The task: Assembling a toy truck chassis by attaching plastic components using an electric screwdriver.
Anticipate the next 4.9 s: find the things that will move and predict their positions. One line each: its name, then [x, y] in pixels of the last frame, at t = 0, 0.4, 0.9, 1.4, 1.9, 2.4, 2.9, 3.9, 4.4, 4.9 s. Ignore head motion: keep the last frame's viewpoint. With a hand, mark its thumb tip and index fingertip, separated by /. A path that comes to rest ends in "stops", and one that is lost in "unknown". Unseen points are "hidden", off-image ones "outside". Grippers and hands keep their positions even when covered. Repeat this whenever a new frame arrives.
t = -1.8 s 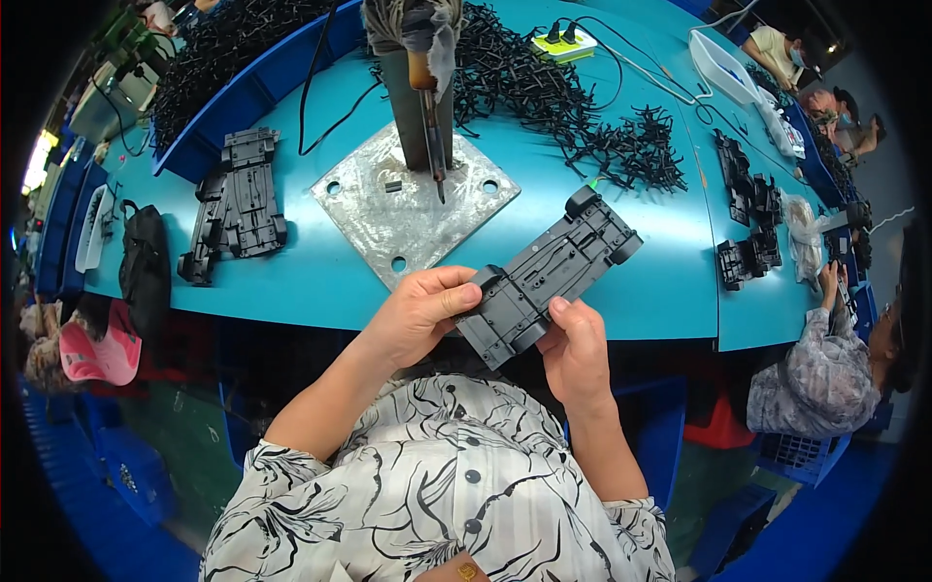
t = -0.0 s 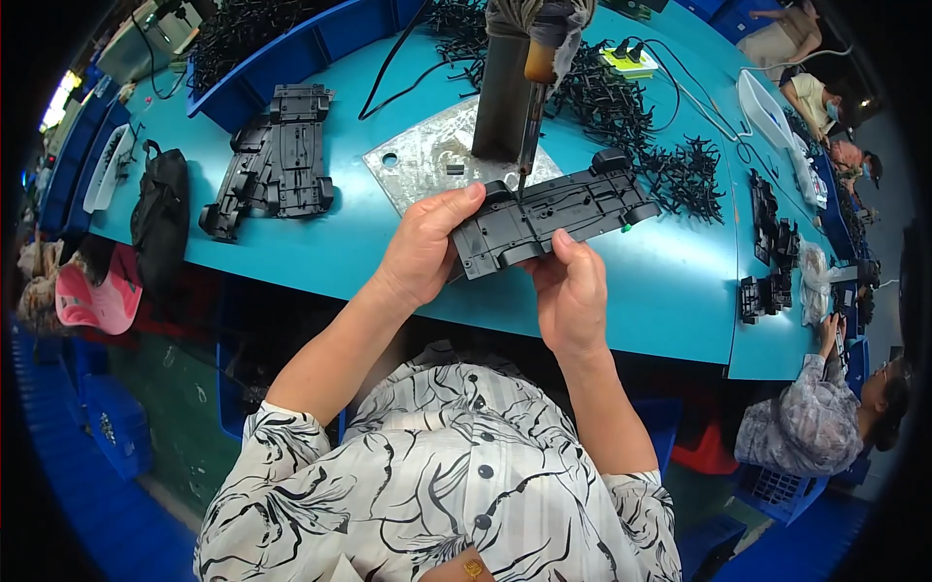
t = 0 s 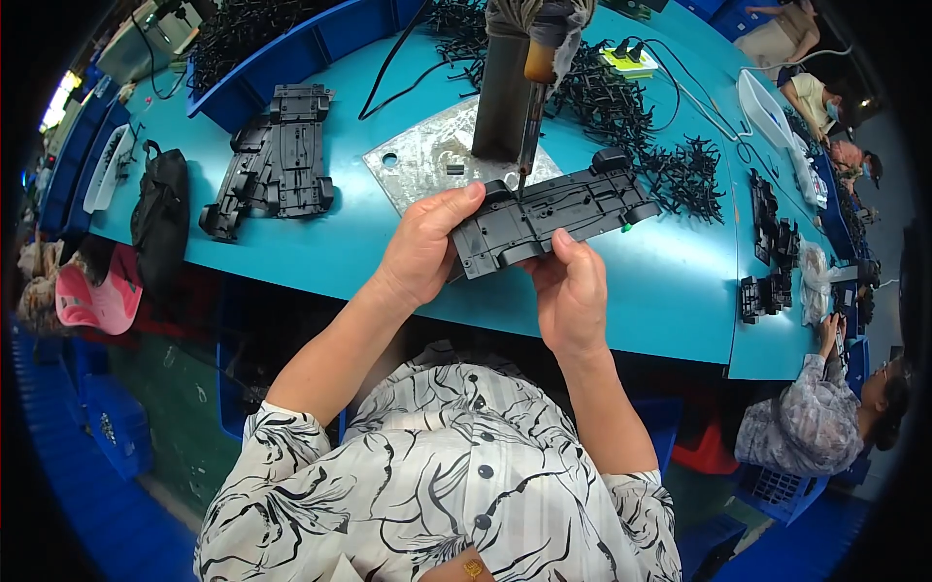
black plastic toy truck chassis: [552, 217] [554, 215] [550, 217] [549, 214] [549, 213] [554, 212] [540, 205] [536, 197] stops
left hand: [475, 182]/[502, 201] [475, 179]/[503, 198] [475, 178]/[504, 196] [474, 176]/[500, 197] [472, 175]/[501, 194] [472, 177]/[501, 194] [458, 176]/[487, 187] [453, 166]/[484, 181] stops
right hand: [566, 231]/[528, 221] [567, 230]/[530, 218] [564, 231]/[526, 221] [565, 227]/[526, 218] [561, 227]/[523, 224] [561, 226]/[524, 222] [554, 223]/[526, 223] [548, 214]/[526, 225] stops

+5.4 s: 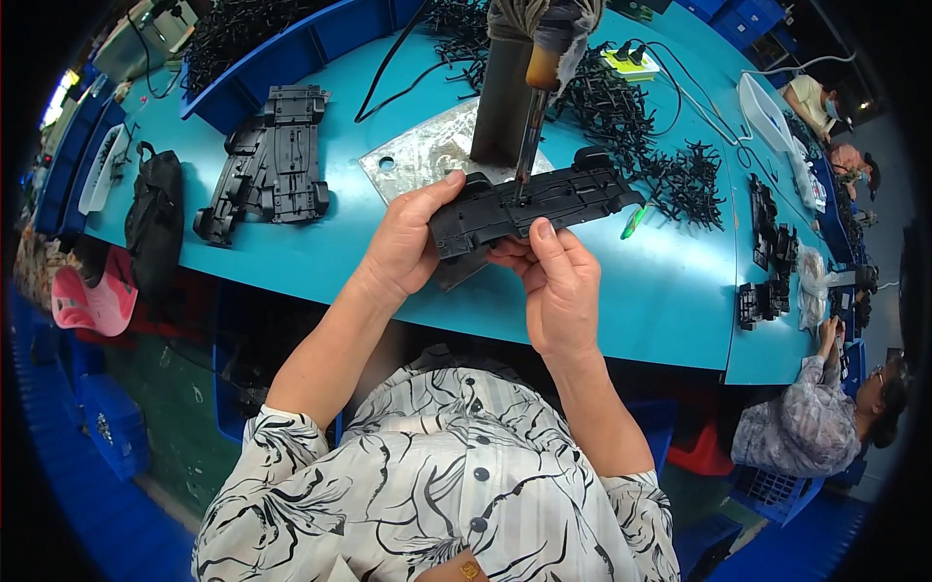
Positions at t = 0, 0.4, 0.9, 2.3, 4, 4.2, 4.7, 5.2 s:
black plastic toy truck chassis: [532, 205] [531, 205] [532, 202] [533, 191] [534, 190] [535, 193] [591, 263] [550, 339]
left hand: [454, 167]/[487, 184] [454, 170]/[485, 184] [448, 176]/[478, 187] [453, 159]/[481, 174] [457, 159]/[485, 175] [456, 162]/[484, 178] [513, 270]/[527, 261] [557, 269]/[571, 261]
right hand: [546, 222]/[516, 227] [545, 221]/[516, 229] [543, 223]/[515, 229] [544, 208]/[516, 217] [540, 207]/[512, 215] [540, 210]/[516, 220] [572, 295]/[568, 287] [602, 335]/[596, 324]

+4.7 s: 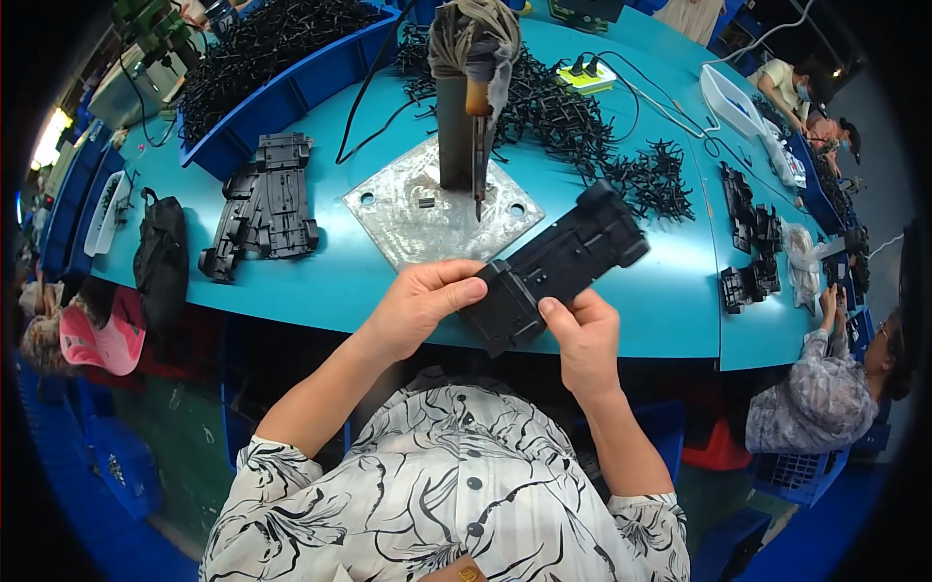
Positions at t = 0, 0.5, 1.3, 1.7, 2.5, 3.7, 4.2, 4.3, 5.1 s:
black plastic toy truck chassis: [556, 268] [525, 343] [508, 376] [504, 373] [560, 298] [493, 344] [482, 324] [480, 323] [487, 316]
left hand: [482, 282]/[497, 274] [521, 276]/[537, 269] [506, 330]/[509, 328] [505, 321]/[509, 320] [587, 283]/[587, 282] [476, 277]/[484, 268] [461, 241]/[472, 242] [461, 237]/[471, 240] [461, 220]/[474, 229]
right hand: [544, 301]/[539, 294] [577, 335]/[567, 323] [544, 336]/[545, 340] [538, 330]/[543, 330] [557, 329]/[589, 282] [539, 294]/[529, 280] [531, 264]/[519, 257] [532, 260]/[519, 255] [539, 243]/[525, 247]

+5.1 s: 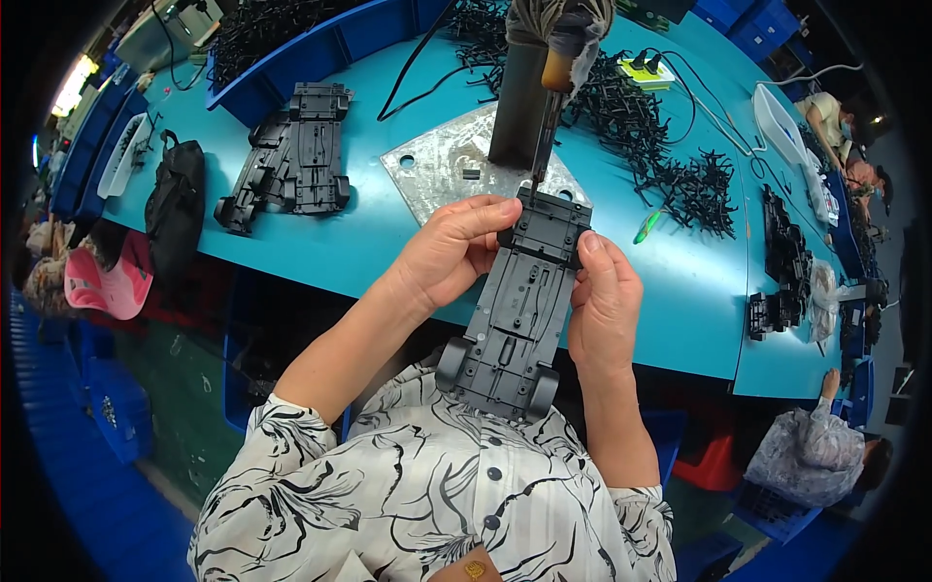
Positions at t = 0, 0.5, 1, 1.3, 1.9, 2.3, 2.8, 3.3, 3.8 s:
black plastic toy truck chassis: [524, 303] [527, 300] [527, 304] [526, 304] [525, 302] [525, 302] [524, 302] [497, 296] [496, 296]
left hand: [513, 198]/[523, 209] [511, 198]/[520, 210] [513, 202]/[521, 214] [512, 201]/[518, 215] [510, 194]/[522, 210] [510, 194]/[517, 211] [510, 192]/[522, 207] [479, 197]/[485, 204] [477, 200]/[478, 202]
right hand: [591, 236]/[574, 236] [591, 233]/[572, 233] [591, 239]/[572, 239] [592, 239]/[572, 239] [592, 234]/[572, 238] [592, 233]/[571, 238] [593, 237]/[573, 241] [560, 231]/[542, 229] [567, 231]/[538, 224]

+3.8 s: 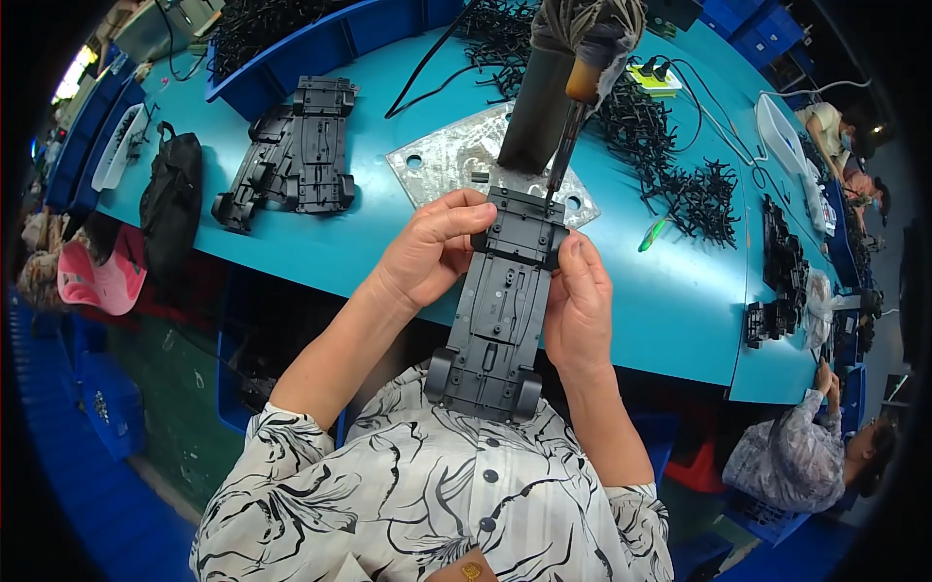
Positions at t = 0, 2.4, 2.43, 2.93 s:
left hand: [487, 206]/[487, 207] [485, 202]/[490, 208] [484, 202]/[489, 208] [508, 236]/[510, 231]
right hand: [576, 239]/[546, 230] [569, 232]/[549, 237] [568, 233]/[548, 237] [568, 247]/[559, 263]

